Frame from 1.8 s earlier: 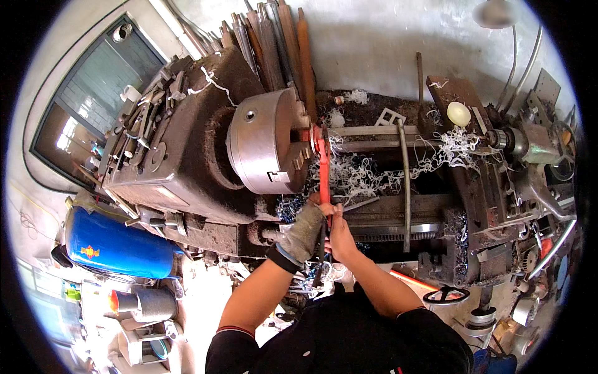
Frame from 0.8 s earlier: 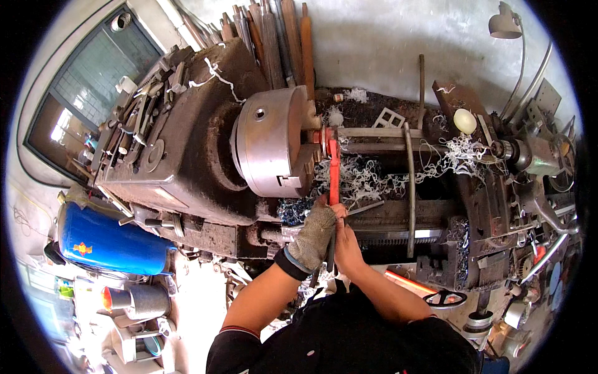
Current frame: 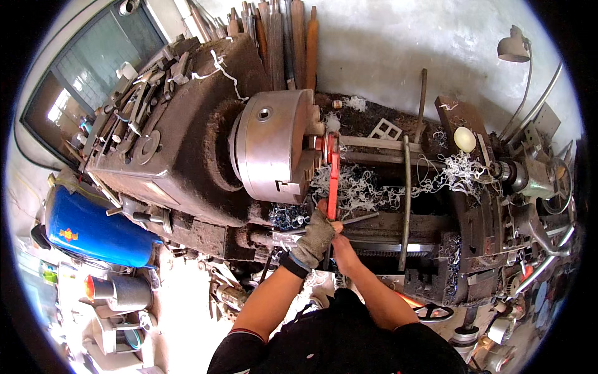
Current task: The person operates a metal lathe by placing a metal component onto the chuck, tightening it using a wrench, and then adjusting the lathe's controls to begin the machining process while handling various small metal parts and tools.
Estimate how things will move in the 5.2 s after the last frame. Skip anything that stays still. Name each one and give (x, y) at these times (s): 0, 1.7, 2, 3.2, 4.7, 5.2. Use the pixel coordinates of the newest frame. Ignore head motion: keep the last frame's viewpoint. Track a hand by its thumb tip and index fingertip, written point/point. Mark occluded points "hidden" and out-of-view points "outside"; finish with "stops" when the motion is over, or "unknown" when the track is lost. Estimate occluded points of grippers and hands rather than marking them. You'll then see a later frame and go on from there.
red pipe wrench: (334, 194) (348, 193) (342, 193) (326, 192) (337, 199) (333, 199)
long steel pipe: (407, 203) (409, 226) (367, 315) (328, 297) (339, 273) (337, 278)
left hand: (339, 224)/(334, 207) (349, 222)/(346, 219) (354, 210)/(350, 212) (330, 200)/(331, 205) (342, 224)/(340, 206) (340, 232)/(335, 209)
right hand: (331, 228)/(318, 233) (404, 236)/(412, 239) (358, 331)/(362, 340) (322, 318)/(327, 324) (334, 294)/(340, 297) (332, 296)/(338, 299)

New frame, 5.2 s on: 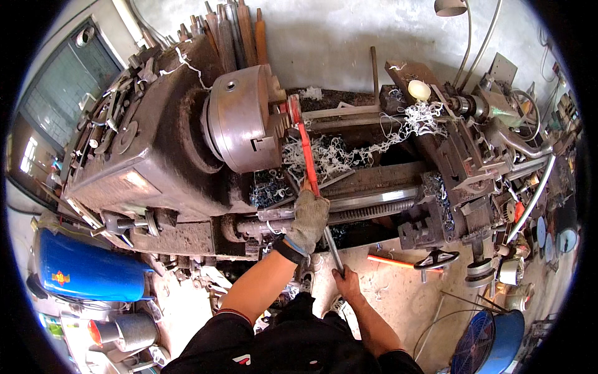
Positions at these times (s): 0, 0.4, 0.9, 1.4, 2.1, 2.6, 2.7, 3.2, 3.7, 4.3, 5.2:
red pipe wrench: (309, 166) (310, 170) (343, 179) (320, 200) (336, 190) (325, 177) (319, 173) (309, 166) (298, 167) (316, 165) (324, 167)
long steel pipe: (334, 250) (336, 254) (397, 279) (377, 135) (392, 155) stops
left hand: (323, 197)/(313, 176) (320, 195)/(317, 178) (346, 208)/(344, 176) (314, 246)/(318, 213) (327, 231)/(332, 198) (337, 207)/(319, 189) (337, 200)/(317, 185) (323, 184)/(306, 172) (308, 190)/(298, 182) (328, 189)/(318, 184) (336, 192)/(324, 187)
right hand: (333, 270)/(341, 273) (338, 275)/(345, 280) (389, 297)/(393, 301) (380, 156)/(389, 141) (342, 223)/(337, 229) (346, 209)/(339, 217) (339, 208)/(331, 213) (322, 190)/(311, 193) (304, 189)/(295, 193) (314, 202)/(302, 205) (326, 208)/(311, 213)

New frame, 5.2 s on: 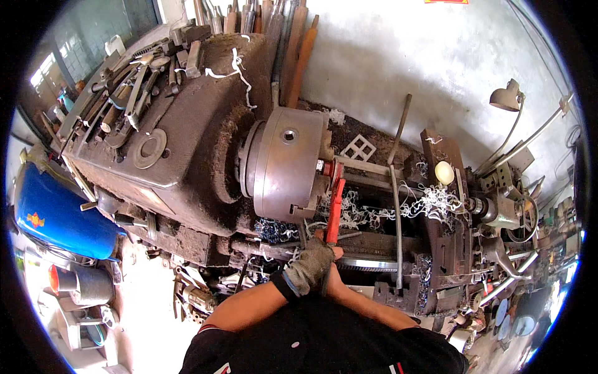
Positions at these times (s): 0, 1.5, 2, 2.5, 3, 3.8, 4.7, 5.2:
red pipe wrench: (334, 220) (333, 216) (334, 218) (333, 216) (335, 217) (337, 219) (353, 222) (367, 216)
left hand: (339, 251)/(330, 242) (333, 256)/(326, 240) (342, 255)/(333, 238) (337, 250)/(330, 238) (341, 252)/(330, 238) (346, 249)/(336, 239) (361, 248)/(360, 240) (372, 238)/(362, 234)
right hand: (322, 255)/(306, 253) (318, 249)/(312, 256) (332, 247)/(310, 242) (323, 248)/(305, 247) (321, 253)/(305, 249) (317, 275)/(312, 267) (359, 257)/(362, 259) (372, 248)/(376, 250)

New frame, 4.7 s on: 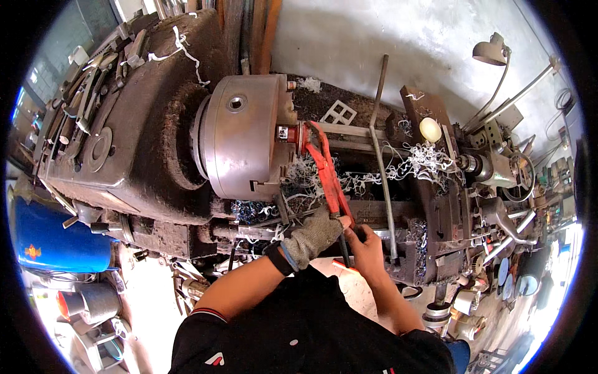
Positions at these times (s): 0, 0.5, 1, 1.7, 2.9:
red pipe wrench: (333, 192) (350, 184) (351, 178) (349, 182) (349, 182)
T-handle chuck key: (294, 215) (294, 215) (294, 215) (258, 248) (235, 76)
left hand: (347, 220)/(345, 211) (359, 208)/(348, 203) (287, 242)/(285, 231) (269, 225)/(265, 216) (233, 79)/(221, 51)
right hand: (346, 230)/(350, 231) (361, 218)/(365, 220) (370, 204)/(375, 203) (315, 214)/(309, 206) (304, 68)/(323, 54)

